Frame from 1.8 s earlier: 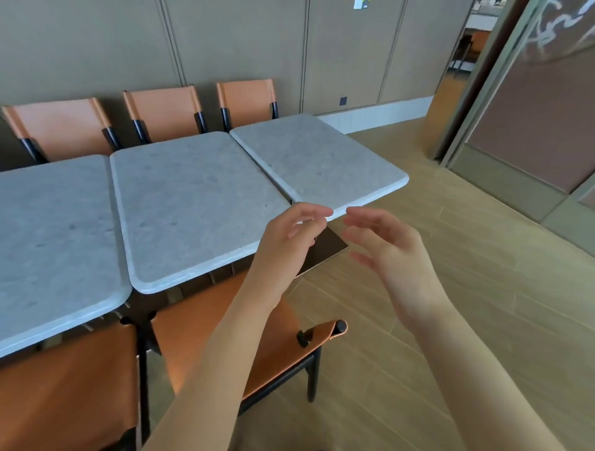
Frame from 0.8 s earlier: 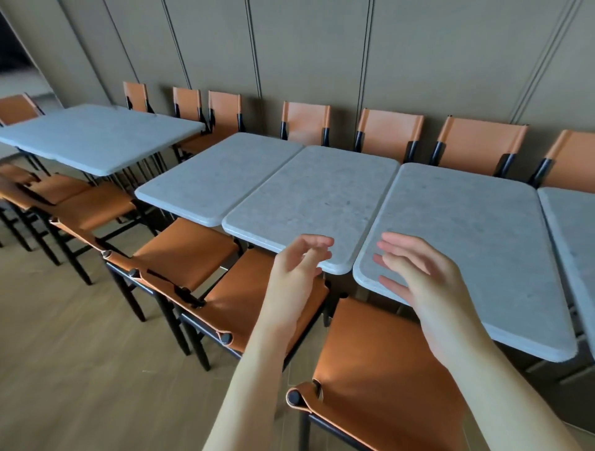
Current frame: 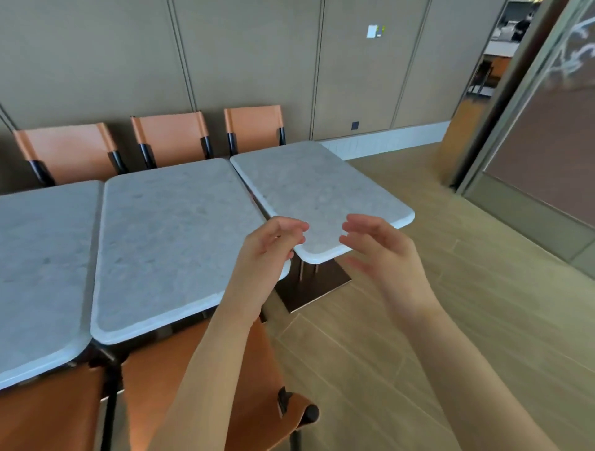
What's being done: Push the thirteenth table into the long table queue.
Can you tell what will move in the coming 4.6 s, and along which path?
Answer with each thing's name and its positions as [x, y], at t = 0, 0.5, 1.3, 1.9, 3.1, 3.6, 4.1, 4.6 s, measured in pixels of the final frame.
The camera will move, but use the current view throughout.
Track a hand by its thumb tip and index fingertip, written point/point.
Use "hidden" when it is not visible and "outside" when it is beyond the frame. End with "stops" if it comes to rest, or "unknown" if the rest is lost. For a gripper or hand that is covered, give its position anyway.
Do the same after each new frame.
left hand: [296, 227]/[310, 226] [370, 224]/[380, 224] [369, 224]/[372, 223] [352, 222]/[358, 232] [344, 236]/[344, 249] [335, 239]/[342, 252] [327, 243]/[334, 258] [325, 246]/[333, 259]
right hand: [350, 237]/[346, 218] [428, 230]/[424, 217] [391, 204]/[385, 200] [364, 209]/[368, 209] [388, 197]/[387, 202] [388, 202]/[387, 206] [391, 194]/[388, 205] [391, 192]/[387, 207]

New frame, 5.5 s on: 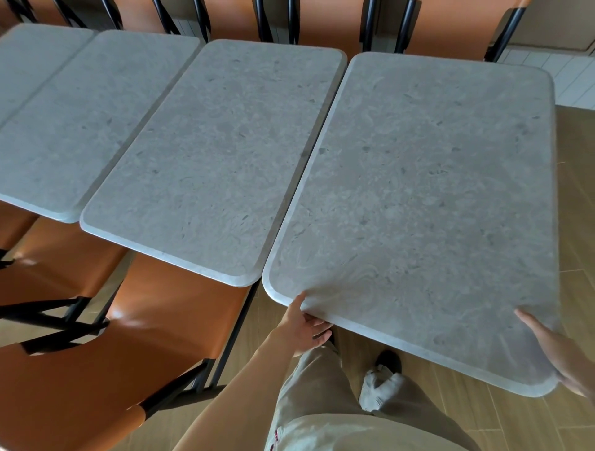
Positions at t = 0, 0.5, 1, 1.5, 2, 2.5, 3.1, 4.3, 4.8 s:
gray marble-top table: [428, 205] [429, 208] [416, 199] [416, 199] [416, 199] [416, 199] [421, 178] [419, 178] [416, 178]
left hand: [310, 292]/[321, 315] [329, 302]/[338, 332] [569, 316]/[584, 317] outside outside outside/[570, 168] [554, 186]/[509, 166] [567, 174]/[510, 165] [567, 174]/[511, 164]
right hand: [523, 316]/[522, 328] [518, 312]/[522, 339] outside outside outside outside [555, 136]/[515, 109] [549, 141]/[516, 117] [536, 143]/[506, 121]

